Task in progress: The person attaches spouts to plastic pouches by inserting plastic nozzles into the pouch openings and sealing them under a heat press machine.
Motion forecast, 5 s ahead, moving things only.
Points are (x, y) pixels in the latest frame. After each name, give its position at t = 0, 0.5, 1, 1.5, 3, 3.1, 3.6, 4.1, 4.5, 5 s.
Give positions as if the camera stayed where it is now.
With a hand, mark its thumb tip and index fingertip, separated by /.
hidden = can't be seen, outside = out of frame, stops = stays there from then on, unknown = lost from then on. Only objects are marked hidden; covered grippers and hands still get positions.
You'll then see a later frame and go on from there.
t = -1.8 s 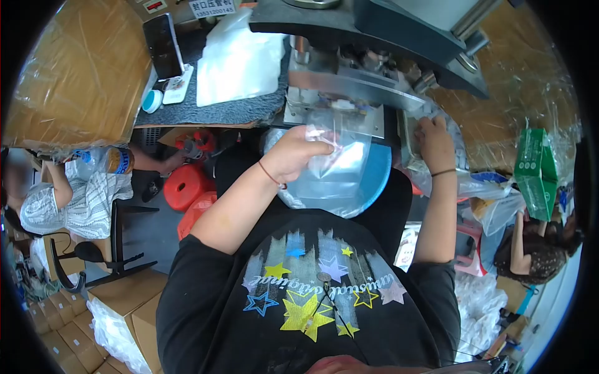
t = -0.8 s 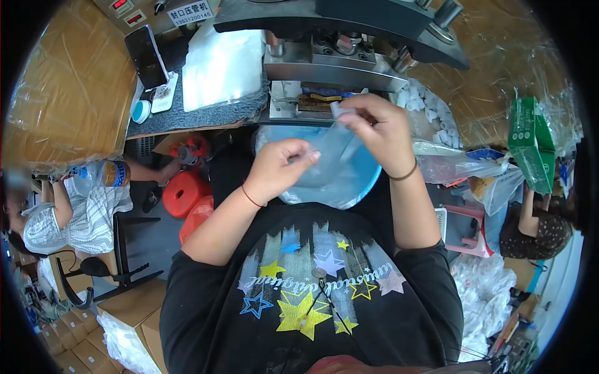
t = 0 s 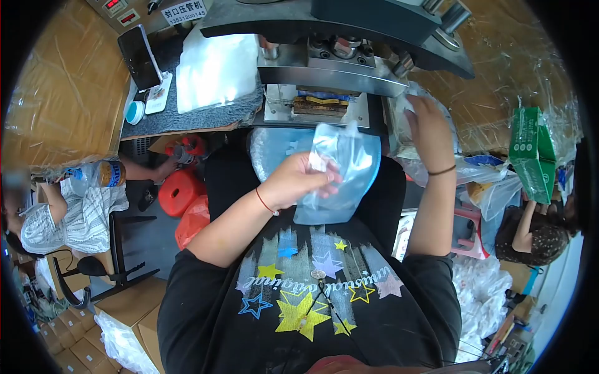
clear plastic pouch: (337, 175) (319, 152) hidden hidden hidden hidden hidden hidden hidden hidden
clear plastic pouch: hidden hidden (316, 148) (345, 182) (323, 154) (324, 154) (322, 155) hidden hidden hidden
clear plastic pouch: hidden hidden hidden hidden hidden hidden hidden (311, 149) (345, 186) (321, 153)
white plastic spout: hidden hidden (346, 138) (369, 143) (324, 98) (325, 99) hidden hidden hidden hidden
white plastic spout: hidden hidden hidden hidden hidden hidden (413, 115) (351, 142) (363, 146) hidden
left hand: (331, 175)/(337, 171) (243, 83)/(218, 65) (281, 149)/(281, 151) (340, 189)/(346, 191) (315, 138)/(325, 135) (315, 137)/(325, 133) (240, 95)/(220, 68) (288, 149)/(289, 148) (335, 181)/(342, 183) (313, 134)/(319, 127)
right hand: (408, 113)/(410, 97) (417, 118)/(421, 109) (351, 147)/(348, 136) (379, 137)/(374, 129) (403, 118)/(408, 102) (401, 123)/(404, 105) (414, 117)/(416, 106) (361, 138)/(356, 132) (365, 143)/(360, 138) (378, 146)/(379, 130)

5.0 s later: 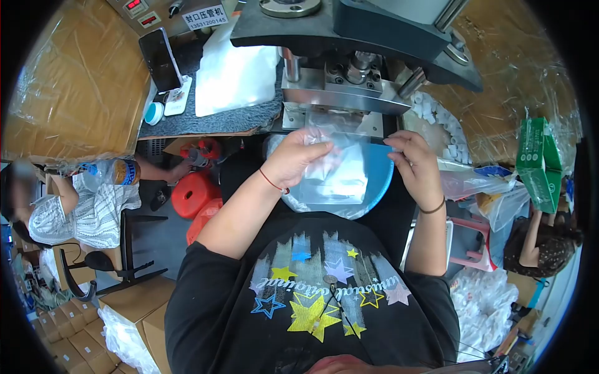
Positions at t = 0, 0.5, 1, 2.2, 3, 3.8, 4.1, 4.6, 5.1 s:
clear plastic pouch: hidden (257, 122) (348, 179) (335, 159) hidden hidden hidden hidden hidden
clear plastic pouch: hidden hidden hidden (272, 125) (323, 171) (233, 305) (238, 307) (338, 177) (353, 200)
white plastic spout: hidden (383, 153) (364, 147) hidden hidden hidden hidden hidden hidden
white plastic spout: hidden hidden hidden (432, 137) hidden hidden hidden (378, 143) (369, 164)
left hand: (329, 143)/(335, 136) (258, 132)/(256, 122) (341, 178)/(345, 184) (262, 137)/(264, 134) (292, 170)/(297, 171) (131, 312)/(140, 341) (130, 305)/(121, 329) (314, 171)/(314, 169) (349, 191)/(353, 194)
right hand: (391, 156)/(392, 141) (380, 155)/(384, 149) (363, 146)/(368, 139) (425, 135)/(428, 126) (398, 160)/(399, 154) (307, 188)/(302, 186) (308, 191)/(308, 189) (371, 152)/(375, 141) (371, 157)/(369, 150)

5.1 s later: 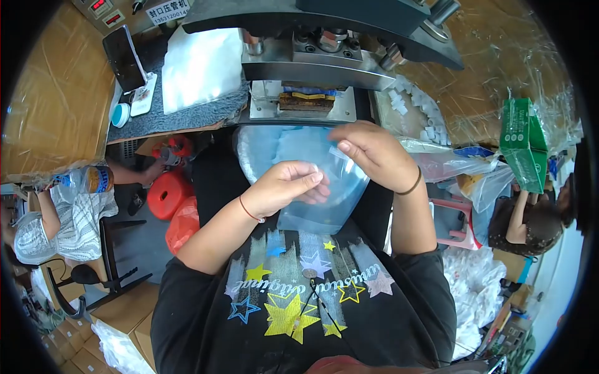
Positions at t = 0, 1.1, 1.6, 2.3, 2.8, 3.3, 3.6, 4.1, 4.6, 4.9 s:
clear plastic pouch: (326, 189) (304, 152) hidden hidden hidden hidden hidden hidden hidden hidden
clear plastic pouch: hidden (255, 122) (324, 180) (307, 147) (304, 147) hidden hidden hidden hidden hidden
clear plastic pouch: hidden hidden hidden hidden hidden (303, 155) (325, 188) (304, 149) (305, 124) hidden
clear plastic pouch: hidden hidden hidden hidden hidden hidden hidden hidden (213, 112) (303, 151)
white plastic spout: hidden (361, 130) (339, 138) (311, 96) hidden hidden hidden hidden hidden hidden
white plastic spout: hidden hidden hidden hidden (408, 102) (330, 129) (344, 149) hidden hidden hidden
white plastic spout: hidden hidden hidden hidden hidden hidden hidden (398, 112) (407, 120) (333, 138)
left hand: (320, 179)/(325, 182) (237, 133)/(240, 132) (311, 169)/(317, 179) (300, 145)/(308, 139) (221, 107)/(213, 85) (282, 159)/(282, 163) (316, 179)/(322, 188) (296, 133)/(300, 127) (218, 128)/(214, 113) (276, 155)/(277, 159)
right hand: (341, 143)/(339, 135) (365, 127)/(365, 122) (338, 134)/(341, 131) (395, 112)/(395, 99) (408, 109)/(410, 102) (341, 133)/(339, 127) (350, 142)/(350, 139) (398, 115)/(401, 103) (404, 118)/(406, 112) (334, 136)/(337, 132)

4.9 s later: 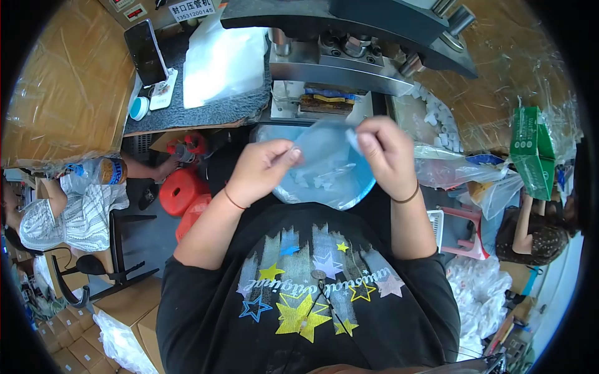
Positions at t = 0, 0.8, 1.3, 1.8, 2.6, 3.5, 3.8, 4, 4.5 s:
clear plastic pouch: (326, 151) (342, 183) (323, 154) (323, 154) hidden hidden hidden hidden hidden
clear plastic pouch: hidden hidden hidden (284, 133) (344, 186) (325, 154) (323, 151) (323, 151) hidden
white plastic spout: hidden hidden (422, 119) (355, 150) (368, 142) (333, 101) hidden hidden hidden
left hand: (297, 154)/(298, 158) (338, 186)/(343, 192) (274, 97)/(267, 98) (266, 139)/(267, 138) (345, 174)/(348, 182) (321, 152)/(329, 146) (291, 110)/(290, 103) (241, 99)/(237, 78) (286, 147)/(288, 146)
right hand: (356, 137)/(359, 134) (409, 116)/(412, 109) (420, 119)/(427, 112) (360, 148)/(359, 144) (368, 140)/(373, 135) (413, 118)/(417, 102) (411, 123)/(417, 116) (410, 134)/(413, 121) (393, 136)/(405, 135)

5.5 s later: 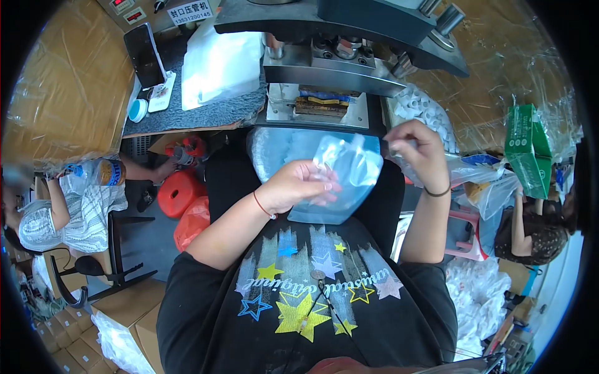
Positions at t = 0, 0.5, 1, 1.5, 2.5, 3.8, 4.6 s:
clear plastic pouch: (337, 178) (318, 150) (318, 150) hidden hidden hidden hidden
clear plastic pouch: hidden hidden (282, 141) (340, 193) (316, 148) hidden hidden
clear plastic pouch: hidden hidden hidden hidden hidden (325, 155) (302, 146)
white plastic spout: hidden (382, 153) (345, 161) (356, 154) hidden hidden hidden
left hand: (329, 182)/(335, 179) (267, 96)/(259, 92) (265, 145)/(267, 143) (335, 186)/(342, 190) (242, 82)/(223, 62) (321, 155)/(329, 149) (280, 178)/(294, 173)
right hand: (390, 147)/(395, 138) (382, 153)/(379, 144) (347, 158)/(348, 155) (359, 150)/(359, 150) (412, 130)/(415, 119) (406, 120)/(407, 107) (395, 114)/(396, 103)

